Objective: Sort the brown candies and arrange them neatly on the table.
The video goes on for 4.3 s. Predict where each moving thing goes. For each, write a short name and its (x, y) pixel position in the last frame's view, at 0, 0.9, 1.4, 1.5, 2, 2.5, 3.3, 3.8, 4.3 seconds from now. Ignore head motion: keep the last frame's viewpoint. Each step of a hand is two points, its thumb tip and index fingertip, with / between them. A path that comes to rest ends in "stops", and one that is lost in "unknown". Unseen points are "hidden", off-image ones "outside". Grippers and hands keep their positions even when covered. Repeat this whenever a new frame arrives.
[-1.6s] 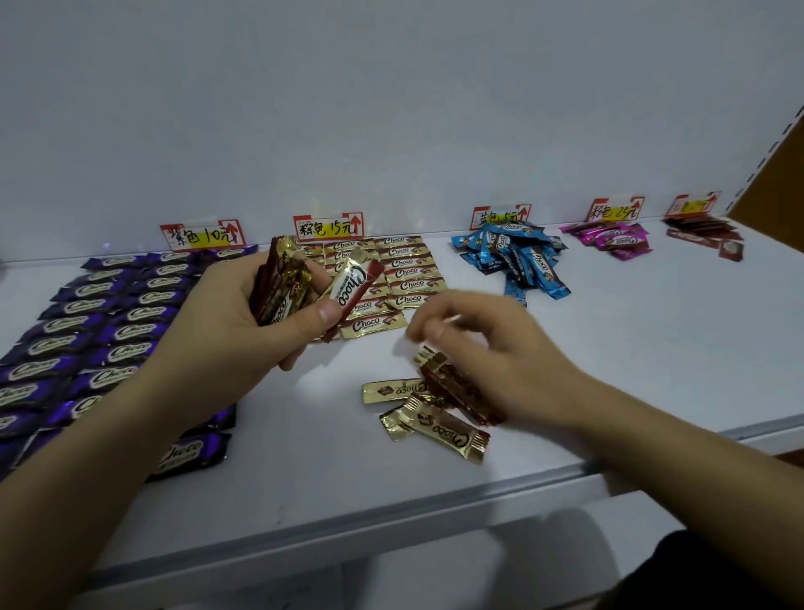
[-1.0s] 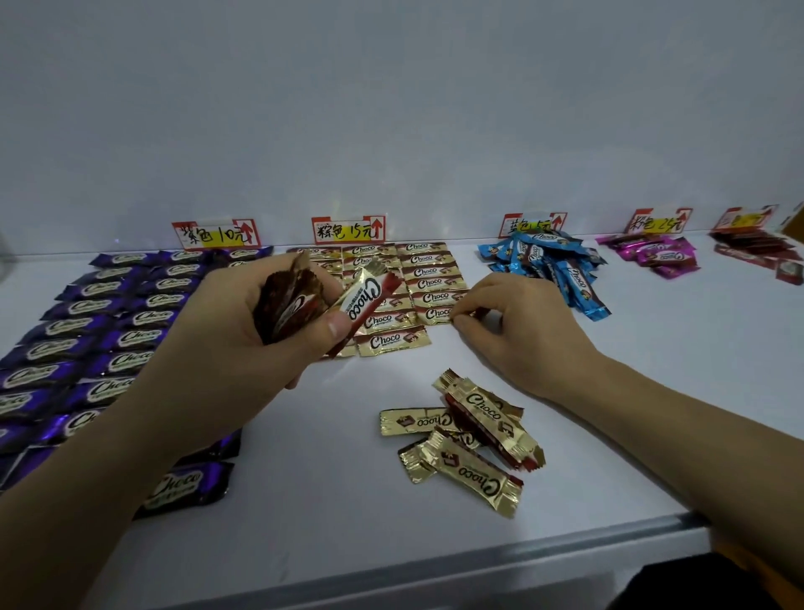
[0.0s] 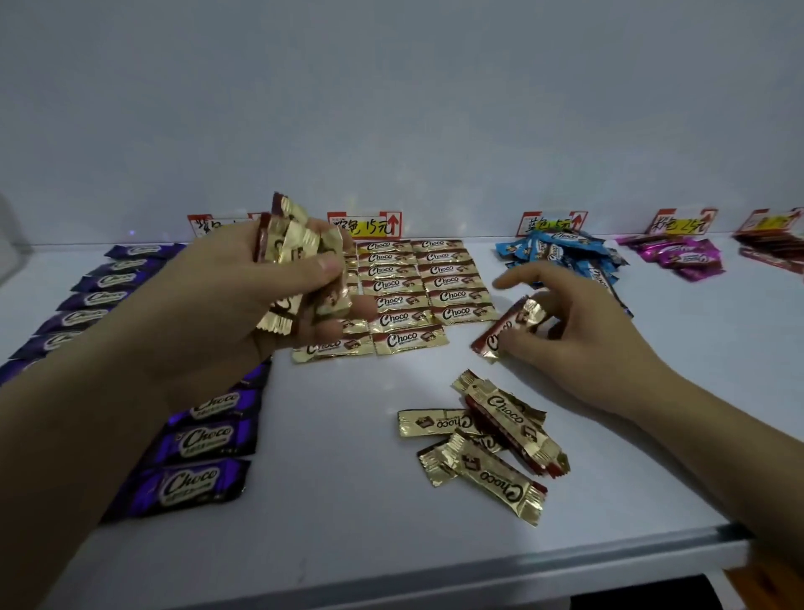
handful of gold-brown Choco candies: (297, 262) (271, 248) (280, 261) (269, 253) (217, 232) (182, 209) (310, 337) (320, 354) (325, 297)
gold-brown Choco candy: (510, 327) (474, 334) stops
gold-brown Choco candy: hidden (362, 300) (367, 303) (365, 290) (337, 381) (331, 374) (343, 371) stops
gold-brown Choco candy: hidden hidden hidden hidden hidden (249, 204) (414, 361) (407, 368) (414, 362)
left hand: (367, 243)/(362, 233) (339, 258)/(332, 271) (341, 273)/(344, 284) (330, 259)/(333, 267) (235, 216)/(275, 209) (245, 208)/(264, 227) (344, 341)/(351, 345) (352, 368)/(364, 354) (348, 326)/(355, 320)
right hand: (501, 334)/(494, 299) (491, 340)/(475, 334) (386, 306)/(394, 280) (371, 304)/(373, 269) (353, 390)/(330, 397) (340, 366)/(320, 366) (430, 359)/(432, 353) (422, 371)/(405, 364) (398, 315)/(394, 278)

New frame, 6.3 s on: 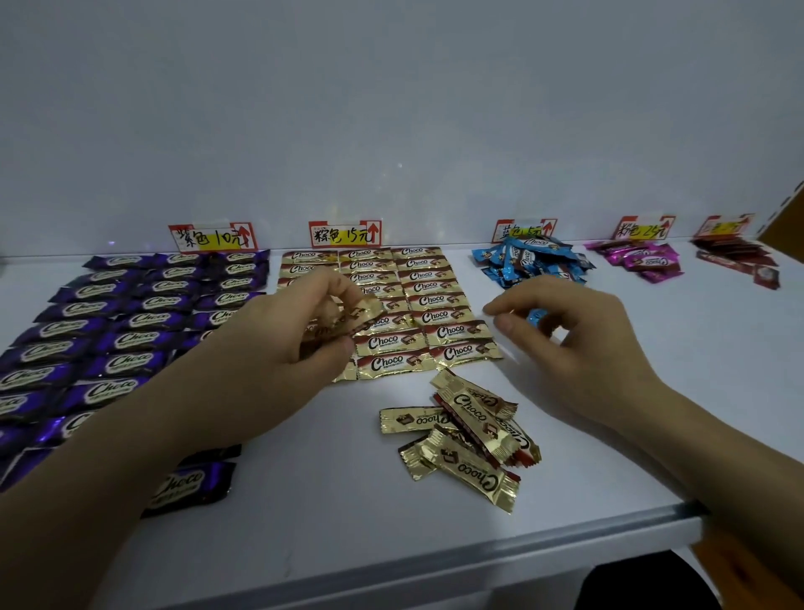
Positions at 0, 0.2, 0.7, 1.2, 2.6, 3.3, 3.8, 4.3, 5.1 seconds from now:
handful of gold-brown Choco candies: (322, 327) (311, 334) (276, 304) (240, 273) hidden hidden hidden hidden hidden
gold-brown Choco candy: (356, 316) (354, 325) (349, 319) (295, 421) (322, 401) (326, 399) (329, 399) (324, 403) (324, 403)
left hand: (339, 391)/(347, 340) (364, 349)/(371, 311) (328, 302)/(319, 247) (256, 270)/(264, 256) (329, 409)/(344, 400) (330, 422)/(346, 406) (328, 416)/(346, 401) (370, 395)/(401, 374) (383, 400)/(417, 388)
right hand: (501, 320)/(487, 307) (504, 328)/(494, 319) (374, 323)/(368, 304) (322, 420)/(300, 414) (423, 381)/(408, 372) (418, 391)/(399, 386) (404, 380)/(381, 356) (472, 409)/(444, 382) (486, 443)/(466, 382)

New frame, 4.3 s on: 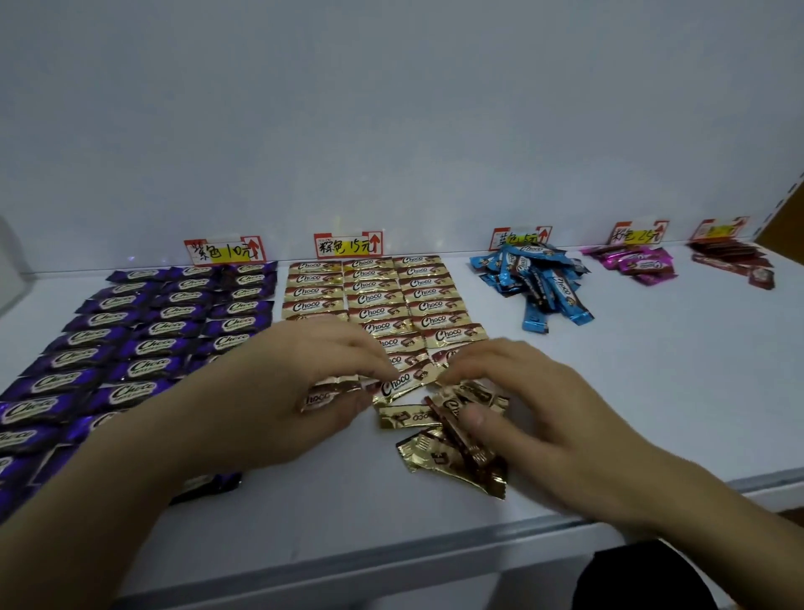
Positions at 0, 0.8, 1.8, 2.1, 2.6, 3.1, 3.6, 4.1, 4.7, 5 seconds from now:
bunch of gold-brown Choco candies: (455, 434) (478, 427) (584, 339) (476, 297) (326, 292) (318, 312) (333, 305) (327, 338) (391, 378) (392, 378)
gold-brown Choco candy: hidden hidden hidden hidden hidden hidden (375, 293) (492, 365) (467, 381) (464, 378)
left hand: (370, 391)/(399, 373) (383, 396)/(415, 386) (456, 338)/(479, 313) (449, 262)/(510, 256) (340, 235)/(355, 234) (332, 297)/(362, 260) (382, 293)/(390, 280) (368, 278)/(377, 298) (415, 389)/(417, 380) (415, 389)/(419, 382)
right hand: (465, 403)/(440, 379) (480, 436)/(461, 379) (560, 309)/(541, 299) (468, 281)/(451, 275) (478, 345)/(469, 342) (467, 352)/(456, 336) (371, 339)/(389, 274) (508, 364)/(498, 355) (484, 385)/(469, 376) (481, 382)/(464, 372)

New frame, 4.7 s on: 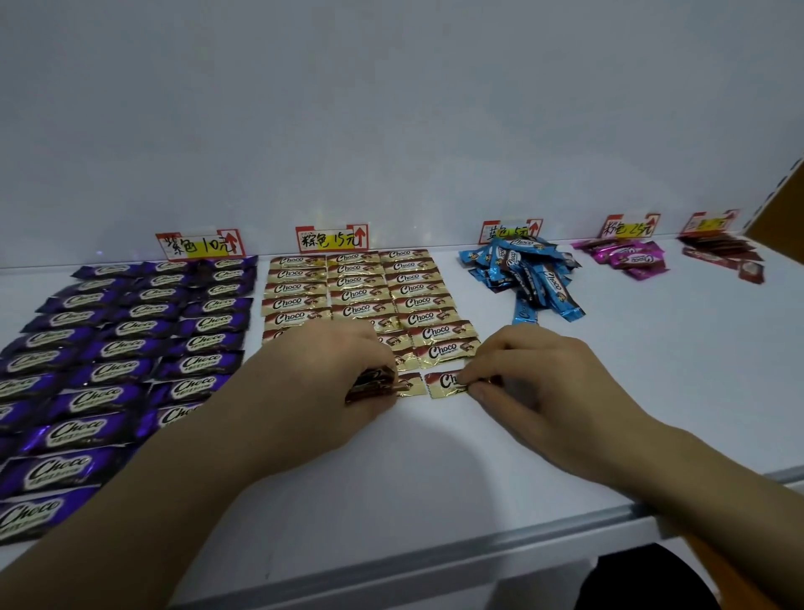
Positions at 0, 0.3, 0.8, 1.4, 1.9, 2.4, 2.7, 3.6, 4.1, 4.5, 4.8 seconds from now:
bunch of gold-brown Choco candies: (372, 382) (372, 383) (359, 341) (109, 380) (137, 429) (121, 424) (164, 425) (252, 324) (229, 406) (268, 437) (307, 475)
gold-brown Choco candy: hidden hidden hidden (354, 378) (338, 436) (320, 431) (324, 425) stops
gold-brown Choco candy: hidden hidden hidden hidden hidden hidden hidden (281, 294) (293, 351) (353, 391) (461, 378)
left hand: (399, 392)/(402, 382) (399, 392)/(405, 383) (371, 371)/(411, 309) (160, 343)/(188, 333) (155, 392)/(210, 420) (102, 393)/(175, 459) (171, 409)/(209, 451) (273, 308)/(298, 265) (280, 373)/(308, 399) (329, 410)/(342, 438) (371, 463)/(377, 454)
right hand: (471, 387)/(457, 377) (469, 384)/(451, 372) (418, 334)/(416, 304) (334, 401)/(328, 365) (304, 475)/(298, 440) (319, 452)/(300, 447) (307, 443)/(288, 420) (433, 445)/(406, 440) (411, 437)/(399, 434) (408, 418)/(399, 397) (433, 390)/(434, 364)

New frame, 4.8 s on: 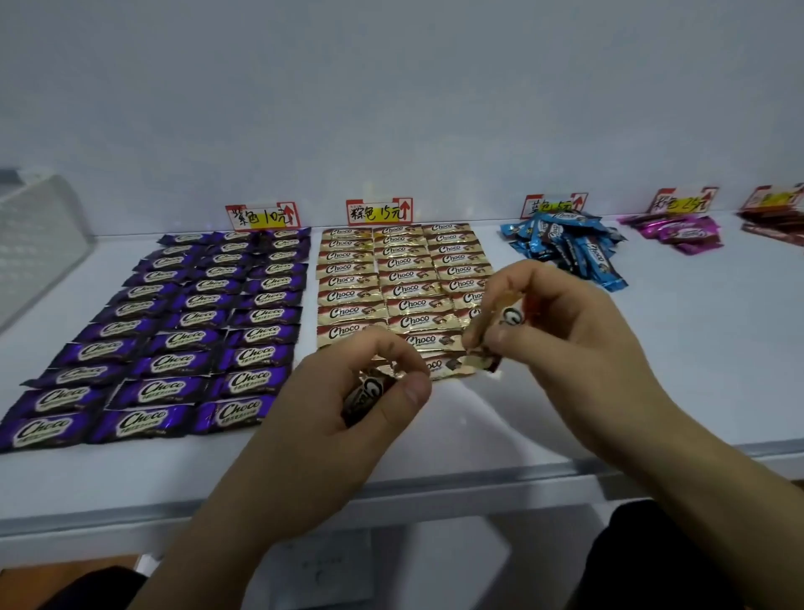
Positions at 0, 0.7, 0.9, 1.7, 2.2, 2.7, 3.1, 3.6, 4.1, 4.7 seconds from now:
bunch of gold-brown Choco candies: (367, 392) (395, 382) (389, 371) (312, 344) (197, 365) (199, 364) (226, 358) (294, 371) hidden hidden
gold-brown Choco candy: (501, 325) (508, 365) (504, 361) (502, 353) stops
gold-brown Choco candy: hidden hidden hidden (431, 335) (349, 420) (335, 414) (329, 406) (348, 417) stops
gold-brown Choco candy: hidden hidden hidden hidden hidden hidden hidden (429, 368) (447, 405) (430, 398)
left hand: (422, 383)/(425, 383) (410, 353)/(424, 358) (403, 336)/(415, 354) (354, 328)/(371, 342) (208, 377)/(233, 359) (220, 371)/(241, 362) (232, 350)/(271, 342) (348, 324)/(368, 321) (300, 334)/(340, 350) (294, 326)/(335, 335)
right hand: (475, 334)/(477, 309) (524, 384)/(514, 372) (525, 383)/(512, 365) (437, 335)/(429, 289) (392, 427)/(354, 422) (386, 441)/(346, 418) (383, 436)/(334, 408) (445, 364)/(438, 347) (492, 423)/(452, 406) (498, 429)/(439, 403)

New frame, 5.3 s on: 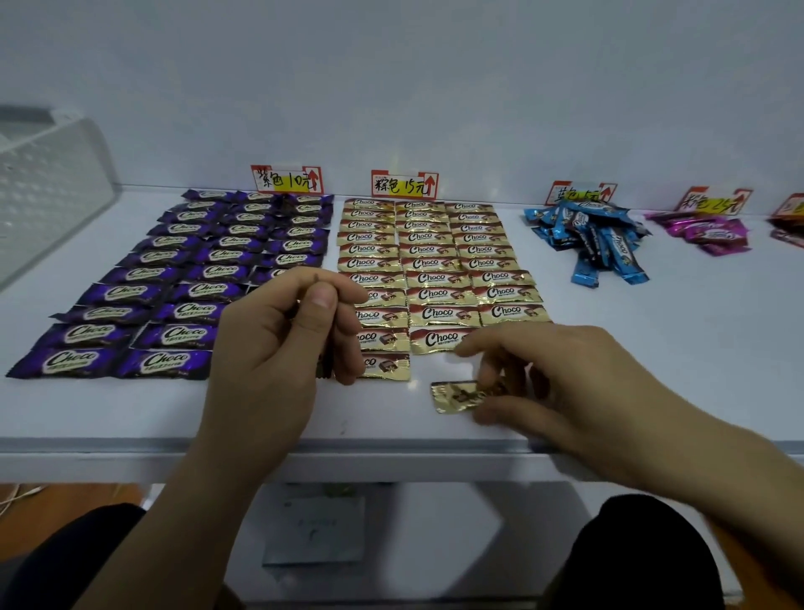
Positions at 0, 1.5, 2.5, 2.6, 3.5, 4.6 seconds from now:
gold-brown Choco candy: (467, 396) (445, 365) (474, 366) (473, 367) (475, 364) hidden
gold-brown Choco candy: hidden (325, 346) (548, 371) (540, 371) (535, 359) (535, 359)
left hand: (324, 282)/(362, 296) (313, 276)/(358, 277) (474, 382)/(473, 374) (473, 382)/(474, 375) (467, 387)/(469, 369) (652, 258)/(595, 195)
right hand: (469, 408)/(456, 362) (473, 406)/(449, 358) (566, 379)/(551, 363) (562, 388)/(538, 371) (611, 357)/(589, 318) (676, 222)/(641, 209)

